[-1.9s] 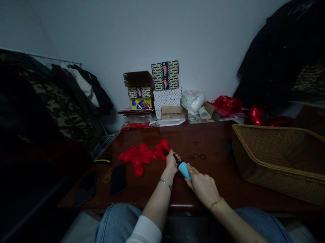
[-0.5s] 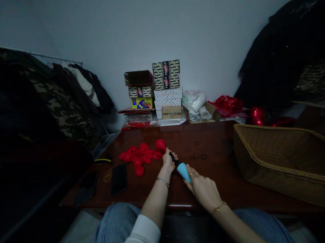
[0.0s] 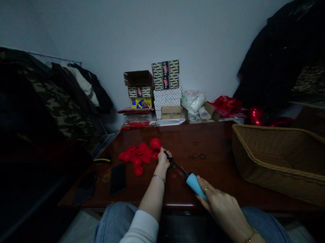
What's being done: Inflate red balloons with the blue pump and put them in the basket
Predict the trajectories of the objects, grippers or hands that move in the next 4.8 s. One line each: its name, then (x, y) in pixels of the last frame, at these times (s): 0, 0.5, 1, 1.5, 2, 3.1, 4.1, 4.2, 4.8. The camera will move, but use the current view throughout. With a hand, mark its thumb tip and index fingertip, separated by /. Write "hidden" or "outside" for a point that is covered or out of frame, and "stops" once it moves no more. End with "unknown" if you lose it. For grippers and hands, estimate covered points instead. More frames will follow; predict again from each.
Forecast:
blue hand pump: (196, 185) (184, 171) (187, 177) (193, 181) (183, 171) (185, 171) (192, 183) (190, 179) (184, 175)
left hand: (161, 147)/(164, 151) (167, 148)/(170, 152) (164, 146)/(167, 151) (164, 146)/(167, 151) (169, 149)/(171, 153) (169, 148)/(172, 152) (165, 147)/(167, 151) (167, 147)/(170, 152) (167, 149)/(170, 154)
right hand: (203, 194)/(197, 178) (188, 177)/(187, 164) (193, 185)/(189, 170) (199, 189)/(195, 174) (186, 177)/(186, 164) (188, 178)/(187, 165) (197, 191)/(194, 176) (195, 186)/(192, 172) (189, 183)/(187, 169)

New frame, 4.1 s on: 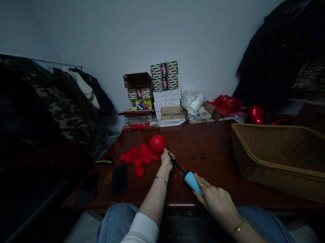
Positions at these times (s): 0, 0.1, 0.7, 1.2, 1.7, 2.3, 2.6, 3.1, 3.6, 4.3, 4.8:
blue hand pump: (193, 183) (191, 179) (186, 175) (196, 185) (184, 172) (192, 184) (190, 180) (179, 168) (191, 181) (180, 167) (188, 179)
right hand: (199, 191)/(195, 175) (196, 186)/(193, 172) (190, 183)/(189, 169) (202, 194)/(197, 178) (187, 178)/(186, 166) (199, 193)/(194, 176) (195, 187)/(192, 172) (182, 174)/(182, 162) (196, 190)/(194, 175) (183, 173)/(184, 162) (192, 187)/(190, 172)

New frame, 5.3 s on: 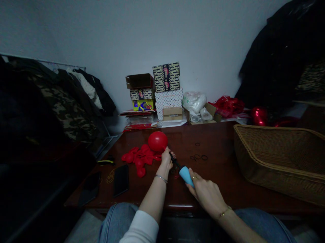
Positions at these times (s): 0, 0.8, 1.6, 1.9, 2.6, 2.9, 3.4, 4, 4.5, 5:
blue hand pump: (187, 176) (191, 182) (184, 170) (186, 174) (192, 180) (184, 169) (188, 175) (192, 180) (184, 172) (198, 185)
right hand: (190, 183)/(189, 169) (197, 190)/(194, 175) (187, 177)/(186, 163) (190, 181)/(189, 167) (197, 187)/(193, 172) (187, 175)/(187, 162) (192, 184)/(190, 168) (196, 187)/(193, 172) (187, 179)/(187, 165) (203, 194)/(199, 177)

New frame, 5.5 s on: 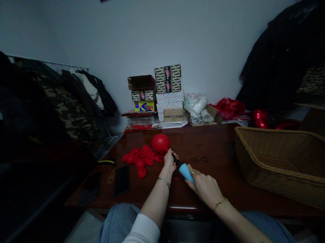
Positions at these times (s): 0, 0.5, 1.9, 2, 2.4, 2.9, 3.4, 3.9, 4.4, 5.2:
blue hand pump: (187, 173) (191, 180) (197, 185) (197, 184) (188, 172) (189, 174) (197, 179) (184, 168) (197, 184) (185, 170)
left hand: (171, 149)/(172, 152) (168, 148)/(170, 152) (167, 145)/(169, 148) (167, 146)/(170, 148) (169, 145)/(173, 151) (167, 145)/(170, 150) (167, 145)/(169, 149) (172, 148)/(173, 151) (165, 146)/(167, 149) (172, 148)/(174, 152)
right hand: (189, 179)/(189, 166) (195, 188)/(193, 172) (201, 194)/(198, 178) (203, 193)/(199, 177) (190, 177)/(190, 164) (192, 182)/(192, 167) (201, 186)/(198, 171) (186, 174)/(187, 161) (202, 192)/(199, 175) (187, 176)/(187, 163)

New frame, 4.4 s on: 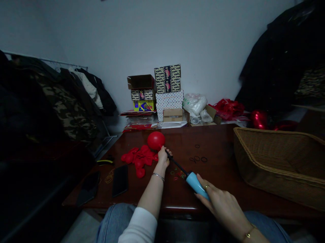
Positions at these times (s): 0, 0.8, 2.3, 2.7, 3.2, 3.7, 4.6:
blue hand pump: (196, 184) (183, 170) (185, 172) (196, 184) (185, 169) (189, 179) (184, 168)
left hand: (164, 146)/(166, 148) (171, 148)/(173, 152) (169, 145)/(170, 149) (166, 146)/(166, 148) (172, 146)/(174, 150) (166, 148)/(167, 151) (171, 147)/(171, 150)
right hand: (200, 192)/(197, 176) (186, 176)/(186, 163) (188, 179)/(188, 166) (201, 192)/(198, 176) (188, 175)/(188, 162) (191, 186)/(190, 171) (186, 175)/(186, 162)

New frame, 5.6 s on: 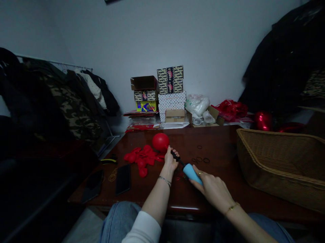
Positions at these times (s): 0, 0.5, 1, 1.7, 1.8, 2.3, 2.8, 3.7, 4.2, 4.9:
blue hand pump: (192, 173) (189, 173) (199, 181) (191, 176) (196, 182) (198, 183) (186, 173) (188, 170) (195, 181) (187, 169)
right hand: (194, 179)/(193, 166) (191, 179)/(191, 166) (202, 188)/(199, 173) (194, 183)/(193, 169) (200, 190)/(197, 174) (201, 190)/(198, 175) (188, 179)/(188, 166) (191, 176)/(190, 164) (199, 188)/(196, 173) (188, 174)/(189, 162)

